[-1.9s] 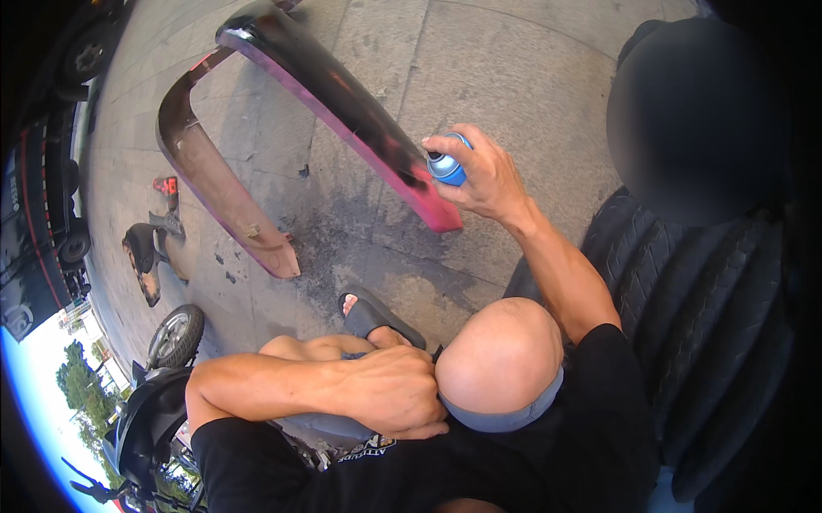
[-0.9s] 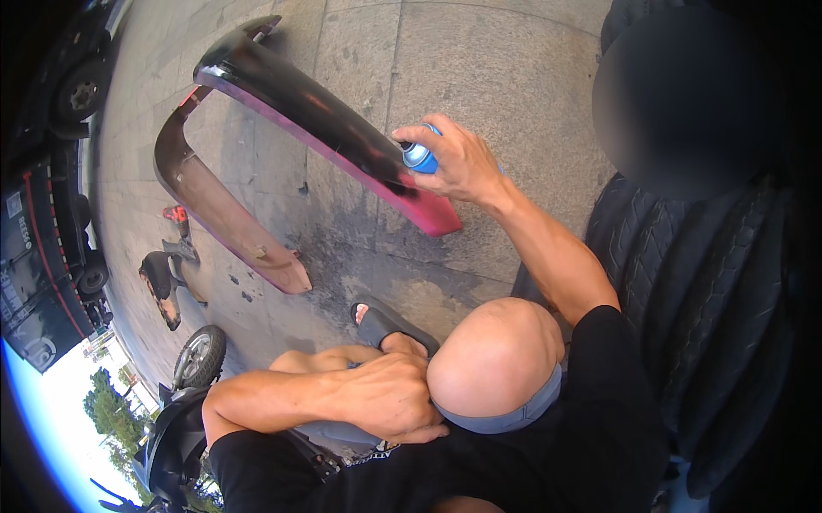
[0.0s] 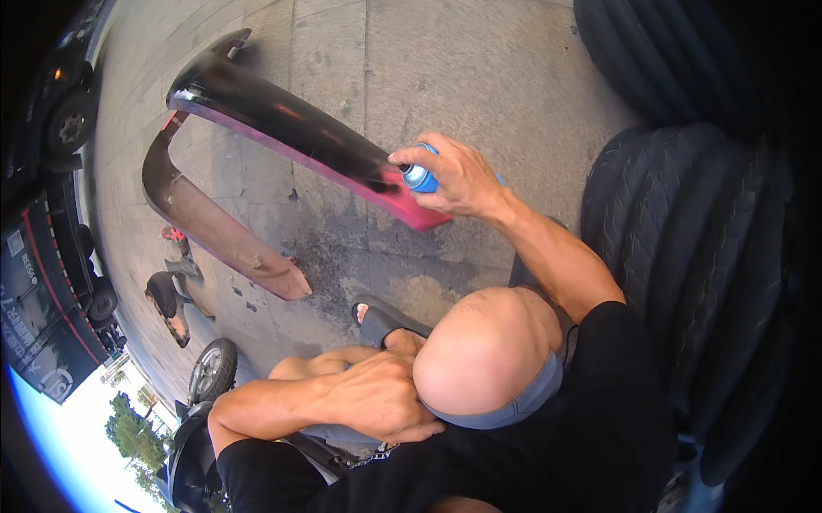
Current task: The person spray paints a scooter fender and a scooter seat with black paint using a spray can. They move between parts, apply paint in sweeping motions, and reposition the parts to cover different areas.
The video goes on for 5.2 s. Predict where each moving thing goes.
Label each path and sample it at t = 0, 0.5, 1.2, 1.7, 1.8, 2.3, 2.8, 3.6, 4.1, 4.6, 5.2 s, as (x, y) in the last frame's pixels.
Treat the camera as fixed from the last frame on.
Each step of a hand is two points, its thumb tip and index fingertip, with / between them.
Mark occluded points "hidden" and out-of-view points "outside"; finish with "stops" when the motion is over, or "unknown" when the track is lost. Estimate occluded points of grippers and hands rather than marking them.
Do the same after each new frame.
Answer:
blue spray paint can: (425, 173) (416, 172) (426, 183) (376, 153) (389, 158) (435, 176) (448, 184) (448, 184) (446, 187) (460, 187) (466, 198)
left hand: (432, 430)/(407, 412) (431, 429)/(408, 415) (432, 430)/(405, 411) (431, 431)/(403, 413) (431, 431)/(402, 413) (433, 427)/(409, 410) (430, 425)/(409, 408) (423, 423)/(418, 410) stops
right hand: (423, 192)/(400, 161) (411, 190)/(389, 161) (418, 197)/(397, 168) (372, 176)/(345, 143) (384, 178)/(358, 148) (429, 193)/(414, 165) (438, 200)/(423, 167) (434, 198)/(421, 166) (437, 201)/(424, 169) (451, 202)/(439, 168) (454, 211)/(444, 178)

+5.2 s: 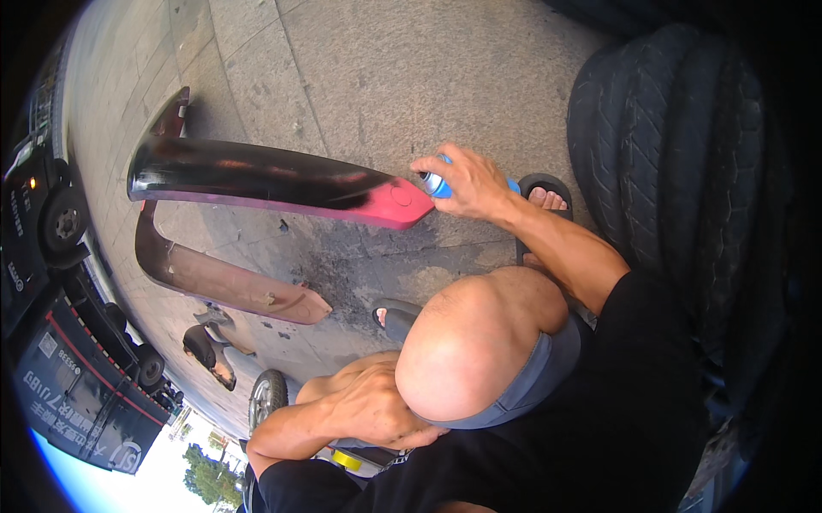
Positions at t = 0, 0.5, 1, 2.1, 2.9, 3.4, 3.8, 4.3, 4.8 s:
blue spray paint can: (443, 181) (443, 188) (455, 205) (416, 199) (407, 197) (424, 199) (431, 200) (420, 202) (441, 206)
left hand: (438, 428)/(430, 412) (418, 424)/(410, 411) (367, 408)/(371, 395) (468, 460)/(470, 451) (459, 463)/(457, 454) (453, 463)/(452, 454) (454, 467)/(450, 459) stops
right hand: (435, 198)/(413, 168) (438, 202)/(415, 174) (450, 217)/(431, 181) (414, 211)/(389, 187) (402, 211)/(375, 191) (417, 210)/(389, 191) (424, 214)/(399, 194) (414, 217)/(387, 195) (434, 222)/(411, 199)

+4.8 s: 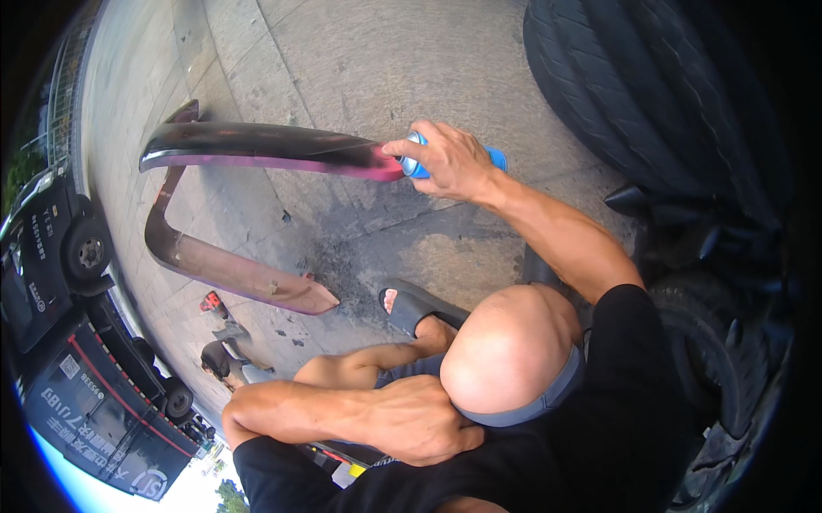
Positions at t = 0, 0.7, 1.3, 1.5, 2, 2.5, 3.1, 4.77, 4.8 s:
blue spray paint can: (423, 158) (446, 164) (460, 167) (451, 169) (457, 166) (458, 164) (457, 166) (440, 167) (442, 167)
left hand: (458, 446)/(453, 435) (460, 444)/(449, 434) (462, 442)/(451, 432) (462, 445)/(453, 435) (459, 443)/(450, 437) (456, 442)/(451, 435) (454, 442)/(446, 436) (448, 446)/(464, 423) (446, 447)/(462, 423)
right hand: (421, 179)/(390, 150) (437, 184)/(407, 155) (451, 188)/(423, 158) (448, 190)/(419, 160) (451, 187)/(424, 157) (453, 183)/(427, 152) (451, 183)/(424, 155) (435, 180)/(415, 147) (436, 180)/(416, 147)

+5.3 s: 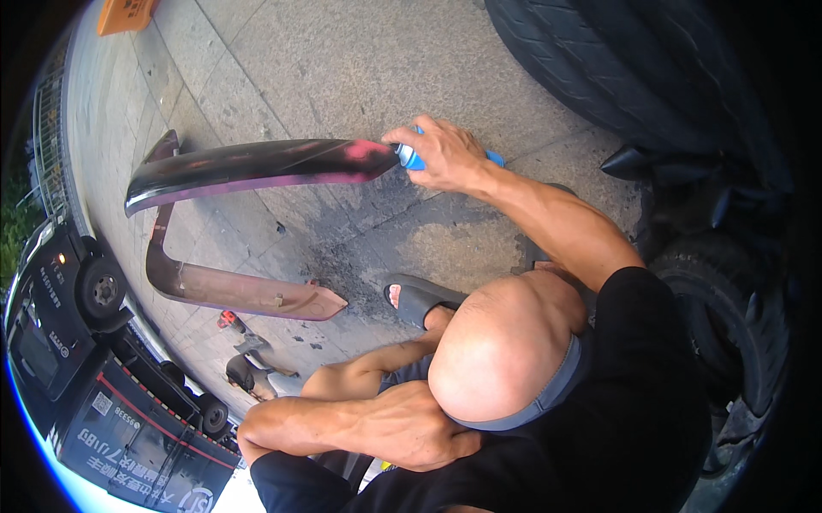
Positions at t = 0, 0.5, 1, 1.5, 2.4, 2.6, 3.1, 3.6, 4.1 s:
blue spray paint can: (419, 155) (410, 157) (421, 154) (422, 149) (415, 145) (399, 138) (385, 135) (404, 145) (400, 149)
left hand: (460, 444)/(473, 421) (453, 441)/(465, 421) (452, 441)/(470, 417) (449, 438)/(460, 422) (453, 439)/(463, 422) (454, 440)/(461, 424) (458, 440)/(459, 424) (462, 434)/(447, 426) (464, 436)/(455, 427)
right hand: (414, 170)/(386, 140) (406, 172)/(376, 143) (420, 170)/(391, 142) (423, 164)/(394, 134) (416, 158)/(389, 127) (405, 151)/(377, 121) (393, 148)/(366, 119) (408, 158)/(381, 126) (401, 162)/(374, 132)

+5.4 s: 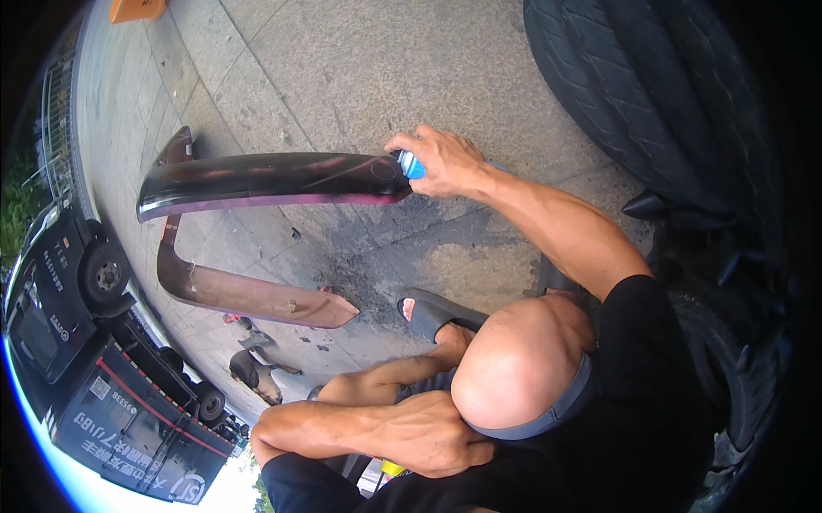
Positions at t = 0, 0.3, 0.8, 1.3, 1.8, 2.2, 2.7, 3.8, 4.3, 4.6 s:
blue spray paint can: (415, 165) (400, 166) (404, 162) (403, 159) (413, 158) (424, 159) (425, 162) (446, 172) (395, 304) outside
right hand: (417, 181)/(388, 147) (407, 181)/(378, 148) (407, 180)/(376, 147) (405, 175)/(377, 141) (414, 174)/(385, 141) (427, 173)/(400, 140) (426, 177)/(401, 142) (420, 172)/(399, 122) (374, 281)/(294, 149) (222, 481)/(106, 436)

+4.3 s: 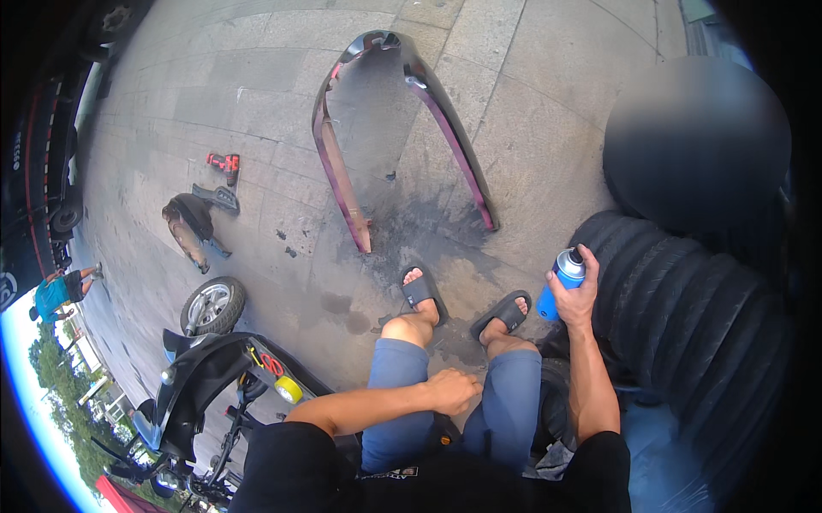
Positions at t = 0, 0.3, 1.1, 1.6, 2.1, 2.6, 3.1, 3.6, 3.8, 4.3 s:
blue spray paint can: (561, 283) (528, 325) (558, 346) (487, 352) (272, 365) (195, 155) outside outside outside (97, 30)
left hand: (464, 403)/(471, 393) (424, 437)/(428, 425) (426, 433)/(425, 421) (347, 407)/(349, 398) (270, 387)/(273, 382) (234, 338)/(240, 336) (164, 201)/(171, 198) (168, 178)/(173, 178) (139, 145)/(144, 145) (131, 101)/(139, 106)
right hand: (549, 273)/(578, 246) (516, 309)/(552, 269) (533, 326)/(587, 253) (454, 319)/(536, 222) (244, 321)/(223, 240) (177, 135)/(209, 27) unknown

